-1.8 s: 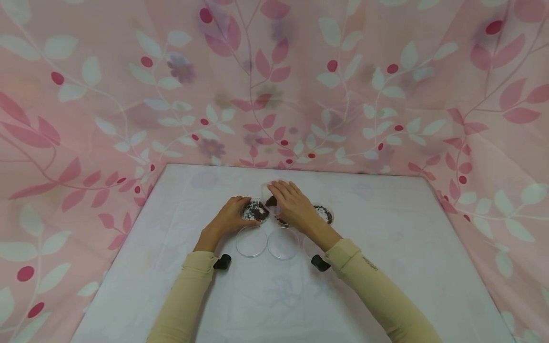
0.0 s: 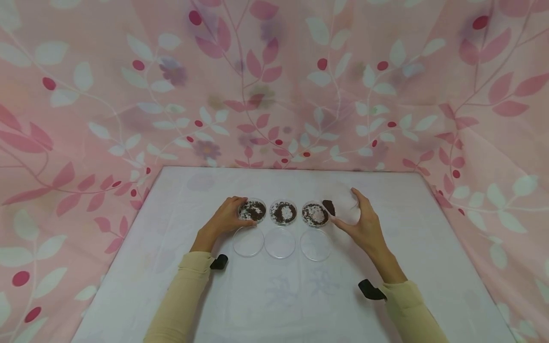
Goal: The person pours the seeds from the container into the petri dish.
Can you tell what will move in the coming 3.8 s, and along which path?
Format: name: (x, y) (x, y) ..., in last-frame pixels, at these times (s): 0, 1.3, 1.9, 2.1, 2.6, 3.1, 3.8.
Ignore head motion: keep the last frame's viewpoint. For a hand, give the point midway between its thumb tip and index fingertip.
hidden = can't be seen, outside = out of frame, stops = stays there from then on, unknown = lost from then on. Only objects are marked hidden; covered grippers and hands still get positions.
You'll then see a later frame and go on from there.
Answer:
clear plastic seed container: (341, 205) (363, 227) stops
left hand: (249, 212) (249, 212) (249, 212) (249, 212) (250, 212) (278, 204) (311, 213)
right hand: (342, 206) (370, 230) (370, 232) (370, 232) (371, 232) (375, 237) (378, 242)

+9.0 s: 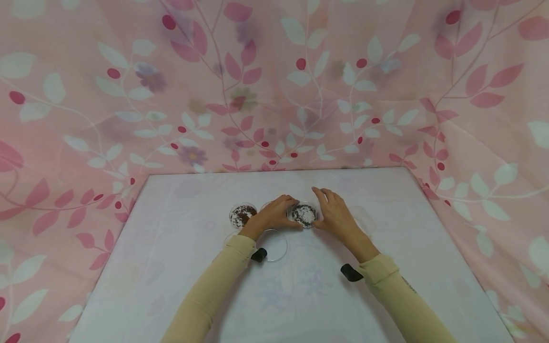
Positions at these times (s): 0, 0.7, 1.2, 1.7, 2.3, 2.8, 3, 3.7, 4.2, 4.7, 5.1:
clear petri dish lid: (317, 208) (305, 210) (301, 210) (301, 211) (302, 213) stops
left hand: (300, 216) (299, 216) (299, 215) (296, 216) (296, 216) (277, 208) (271, 211) stops
right hand: (312, 207) (300, 212) (296, 215) (295, 216) (295, 216) (295, 217) (296, 218) (295, 217) (295, 217) (292, 215) (280, 232)

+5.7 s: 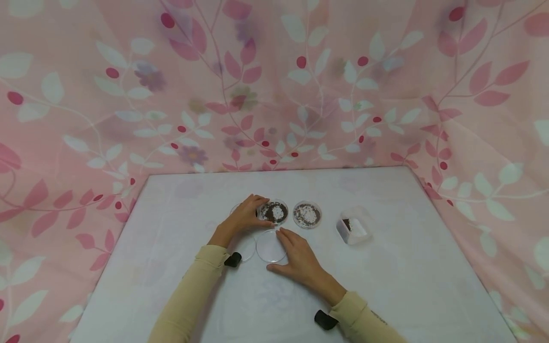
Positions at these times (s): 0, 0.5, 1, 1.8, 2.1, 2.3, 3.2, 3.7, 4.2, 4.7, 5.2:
clear petri dish lid: (272, 247) (272, 247) (274, 246) (291, 218) (299, 207) (300, 207) (296, 207) (290, 207) (280, 208) (275, 210) (272, 211)
right hand: (271, 250) (270, 249) (272, 248) (289, 216) (294, 206) (295, 204) (292, 206) (283, 206) (276, 207) (269, 210) (266, 213)

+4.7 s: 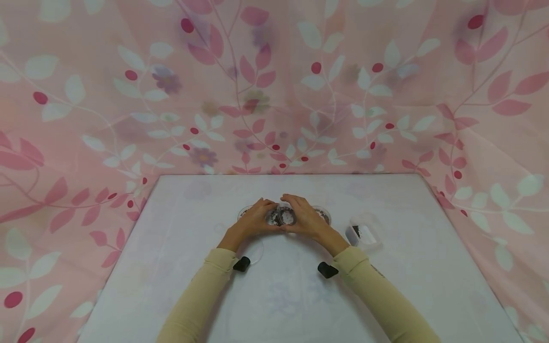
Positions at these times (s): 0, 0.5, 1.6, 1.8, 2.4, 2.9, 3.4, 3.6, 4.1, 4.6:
left hand: (279, 218) (275, 218) (272, 220) (272, 220) (254, 217) (249, 220) (249, 219) (248, 218) stops
right hand: (279, 214) (275, 216) (274, 220) (274, 220) (274, 221) (274, 221) (266, 220) (256, 233) (246, 251) (246, 250)

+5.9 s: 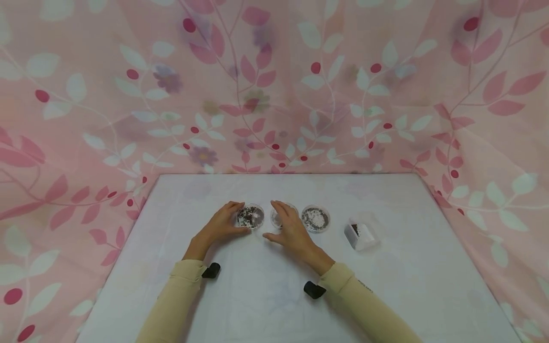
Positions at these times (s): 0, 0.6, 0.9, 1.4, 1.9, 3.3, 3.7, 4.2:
clear petri dish lid: (267, 220) (274, 209) (272, 209) (262, 211) (255, 214) (248, 219) stops
right hand: (265, 220) (270, 209) (268, 209) (255, 211) (247, 213) (238, 222) stops

